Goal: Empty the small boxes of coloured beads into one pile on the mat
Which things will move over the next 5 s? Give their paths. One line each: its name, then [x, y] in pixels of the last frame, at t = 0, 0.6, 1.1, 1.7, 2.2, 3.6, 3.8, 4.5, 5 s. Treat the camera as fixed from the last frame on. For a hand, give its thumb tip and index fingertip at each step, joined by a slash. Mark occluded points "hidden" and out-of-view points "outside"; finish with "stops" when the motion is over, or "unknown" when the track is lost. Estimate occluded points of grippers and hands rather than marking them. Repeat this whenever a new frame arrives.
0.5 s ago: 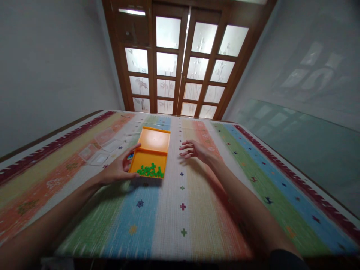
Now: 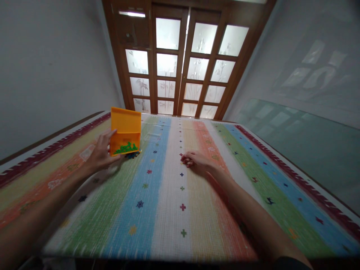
orange hinged plastic box: [125, 133] [131, 132] [136, 133] [136, 131] [172, 150] [173, 139] stops
bunch of green and blue beads: [127, 149] [134, 153] [133, 154] [133, 154] [133, 154] [133, 154] [136, 153] [137, 150] [139, 149]
left hand: [123, 152]/[116, 131] [119, 149]/[123, 134] [116, 149]/[125, 141] [132, 154]/[126, 129] [161, 164]/[160, 141] [140, 164]/[128, 149] [145, 158]/[134, 145] [142, 151]/[140, 151] [144, 152]/[142, 147]
right hand: [181, 155]/[183, 160] [182, 157]/[183, 160] [181, 157]/[183, 160] [176, 158]/[177, 152] [170, 169]/[170, 171] [177, 155]/[178, 156] [192, 166]/[193, 168] [212, 170]/[213, 177] [211, 172]/[213, 179]

